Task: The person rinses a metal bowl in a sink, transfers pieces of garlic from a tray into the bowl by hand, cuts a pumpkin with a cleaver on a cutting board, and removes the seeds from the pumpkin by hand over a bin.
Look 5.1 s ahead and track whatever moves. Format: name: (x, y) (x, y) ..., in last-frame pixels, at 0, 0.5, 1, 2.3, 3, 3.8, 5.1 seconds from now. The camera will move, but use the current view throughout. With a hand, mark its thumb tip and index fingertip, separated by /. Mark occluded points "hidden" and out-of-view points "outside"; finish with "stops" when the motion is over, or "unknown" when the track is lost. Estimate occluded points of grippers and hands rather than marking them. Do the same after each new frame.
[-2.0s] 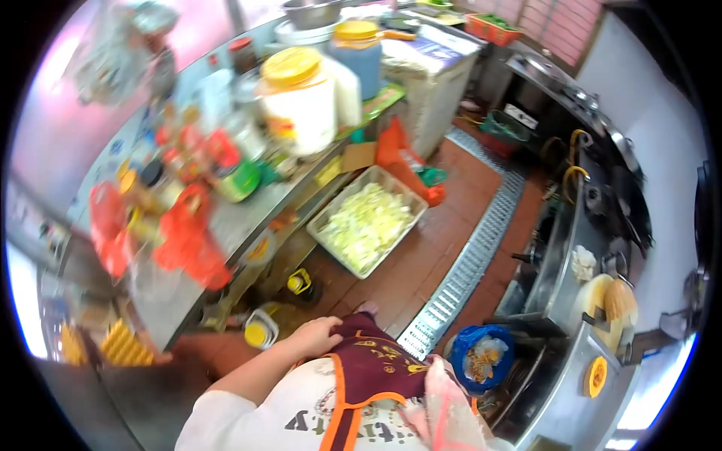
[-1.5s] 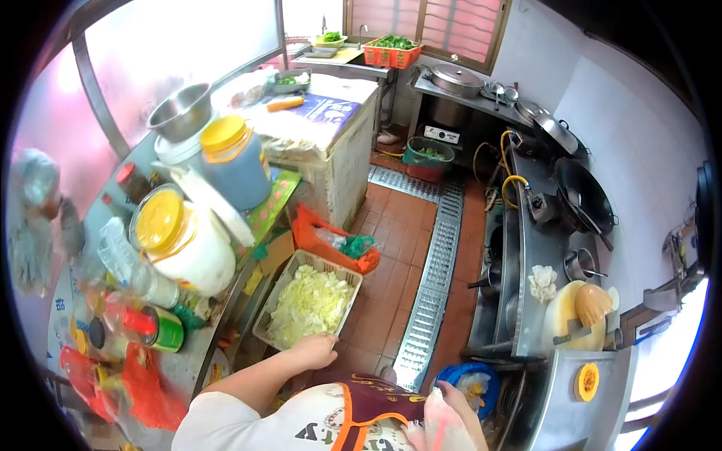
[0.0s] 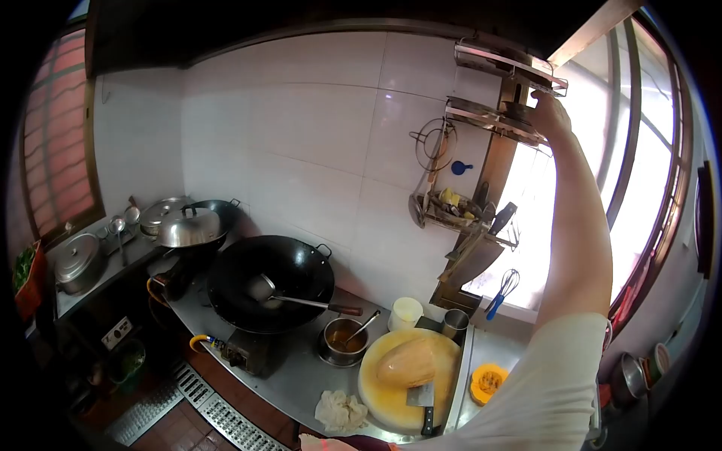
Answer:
small steel bowl: hidden hidden hidden (242, 425) outside (559, 399) (592, 367)

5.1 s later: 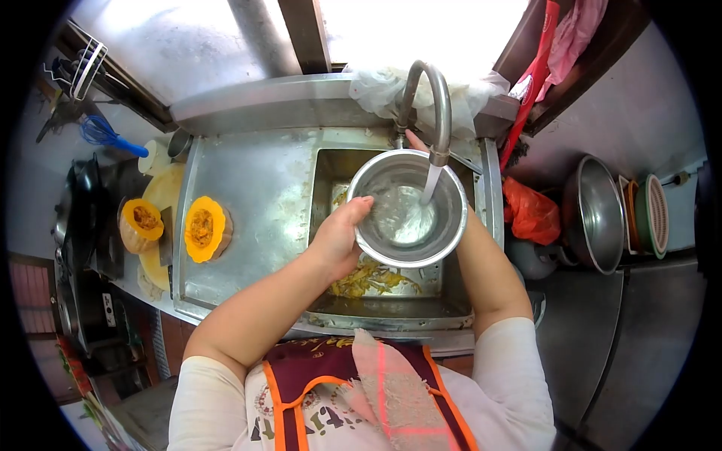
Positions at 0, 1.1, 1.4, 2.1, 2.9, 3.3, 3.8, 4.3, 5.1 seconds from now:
small steel bowl: (407, 209) (279, 251) (185, 326) (163, 417) outside outside outside outside outside
rectangular metal tray: hidden hidden hidden outside outside outside outside outside (132, 440)
left hand: (367, 199)/(379, 197) (240, 289)/(230, 257) (157, 352)/(154, 331) (165, 428)/(152, 417) outside outside unknown
right hand: (413, 150)/(403, 140) (420, 191)/(421, 161) (381, 255)/(389, 230) (159, 370)/(152, 359) (125, 401)/(130, 402) (119, 402)/(119, 402) (115, 435)/(116, 439) outside (109, 428)/(110, 431)

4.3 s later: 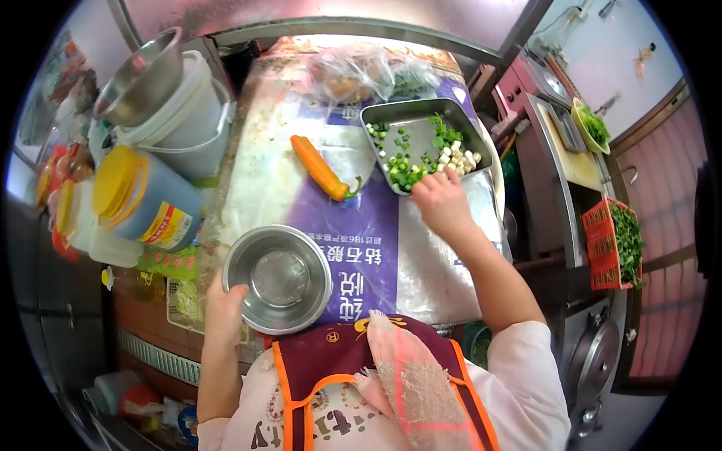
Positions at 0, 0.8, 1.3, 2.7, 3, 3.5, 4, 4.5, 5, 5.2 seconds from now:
small steel bowl: (276, 278) (292, 251) (292, 251) (292, 251) (292, 251) (292, 251) (292, 251) (292, 251) (285, 270) (287, 270)
rectangular metal tray: (425, 144) (422, 231) stops
pair of garlic pieces: hidden hidden hidden hidden hidden hidden (463, 259) (305, 271) (314, 284) (314, 284)
left hand: (243, 288)/(243, 263) (363, 260)/(378, 232) (430, 285)/(445, 256) (432, 270)/(443, 256) (435, 276)/(445, 261) (426, 275)/(442, 262) (429, 264)/(444, 254) (279, 289)/(282, 271) (247, 271)/(242, 245) (252, 278)/(249, 253)
right hand: (414, 198)/(420, 197) (479, 286)/(486, 266) (472, 281)/(464, 258) (544, 339)/(554, 335) (506, 376)/(520, 371) (464, 353)/(468, 345) (488, 293)/(495, 274) (445, 285)/(444, 254) (443, 283)/(442, 266) (445, 279)/(445, 267)

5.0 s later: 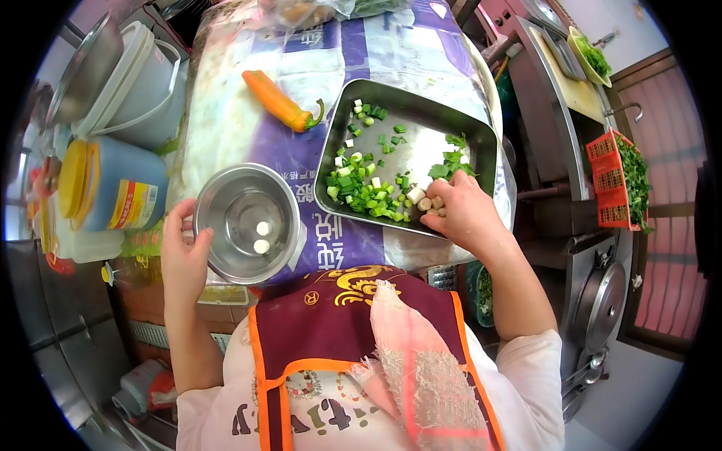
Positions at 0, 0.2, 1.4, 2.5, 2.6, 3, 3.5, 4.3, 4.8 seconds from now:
small steel bowl: (246, 223) (248, 223) (267, 211) stops
handful of garlic pieces: (434, 205) (434, 205) (434, 205) (434, 205) (434, 205) (434, 205) (452, 209) (453, 208) (452, 197)
left hand: (206, 233)/(197, 204) (213, 239)/(206, 211) (206, 241)/(204, 216) (199, 246)/(194, 225) (198, 246)/(193, 226) (210, 220)/(208, 197) (432, 217)/(443, 189) (443, 220)/(442, 197) (456, 219)/(451, 202)
right hand: (438, 217)/(435, 197) (440, 212)/(439, 197) (424, 198)/(416, 185) (389, 206)/(384, 176) (427, 209)/(424, 182) (468, 224)/(457, 186) (461, 219)/(462, 197) (456, 216)/(453, 191) (454, 217)/(452, 194)

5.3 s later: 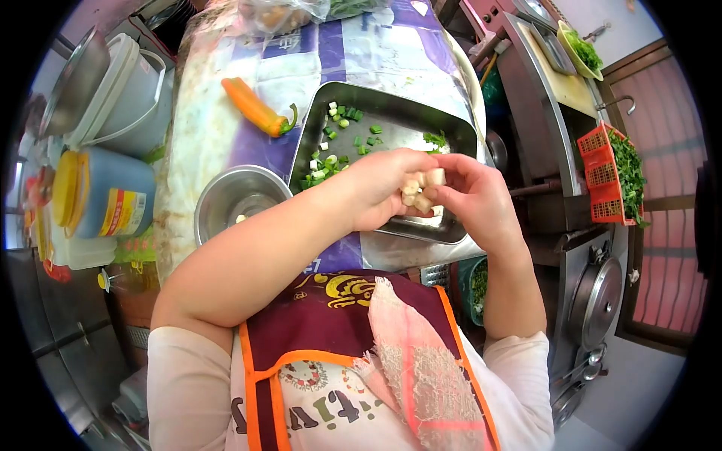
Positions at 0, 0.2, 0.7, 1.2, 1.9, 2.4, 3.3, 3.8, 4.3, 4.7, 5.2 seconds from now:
small steel bowl: (241, 202) (241, 202) (241, 202) (241, 202) (254, 223) (250, 225) (81, 254) (45, 187) (47, 181) stops
rectangular metal tray: (384, 147) (384, 147) (384, 147) (384, 147) (391, 157) (357, 74) (336, 55) (336, 55) (336, 55) (336, 55) hidden
handful of garlic pieces: (421, 192) (377, 184) (224, 212) (251, 235) (251, 235) (251, 235) (251, 235) (251, 235) (251, 235) (251, 235) hidden
single garlic piece: hidden hidden (434, 211) (339, 215) hidden hidden hidden hidden hidden hidden hidden
left hand: (431, 161)/(439, 169) (378, 138)/(401, 158) (200, 189)/(221, 182) (149, 238)/(157, 218) (202, 265)/(205, 257) (213, 263)/(212, 272) (81, 303)/(82, 296) (37, 227)/(43, 219) (57, 273)/(61, 263) (235, 352)/(235, 353) (294, 404)/(299, 402)
right hand: (426, 191)/(424, 164) (394, 198)/(386, 158) (441, 212)/(437, 205) (347, 228)/(338, 201) (450, 217)/(453, 206) (436, 119)/(433, 119) (342, 240)/(335, 218) (324, 276)/(320, 246) (309, 284)/(303, 256) (248, 315)/(235, 294) (240, 320)/(238, 315)

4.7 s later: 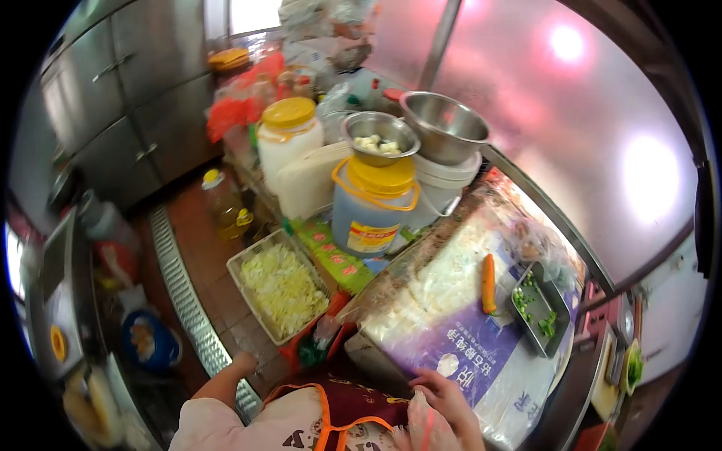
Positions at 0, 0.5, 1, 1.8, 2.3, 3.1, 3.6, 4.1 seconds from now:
left hand: (254, 365)/(249, 363) (238, 435)/(240, 437) (158, 428)/(158, 427) (99, 422)/(99, 425) (103, 436)/(103, 438) (111, 446)/(112, 447) (107, 440)/(108, 441) (109, 440)/(109, 440)
right hand: (417, 389)/(417, 372) (351, 377)/(344, 370) (202, 361)/(200, 351) (74, 361)/(74, 363) (81, 380)/(81, 380) (83, 374)/(82, 372) (91, 377)/(85, 377) (79, 377)/(78, 377)

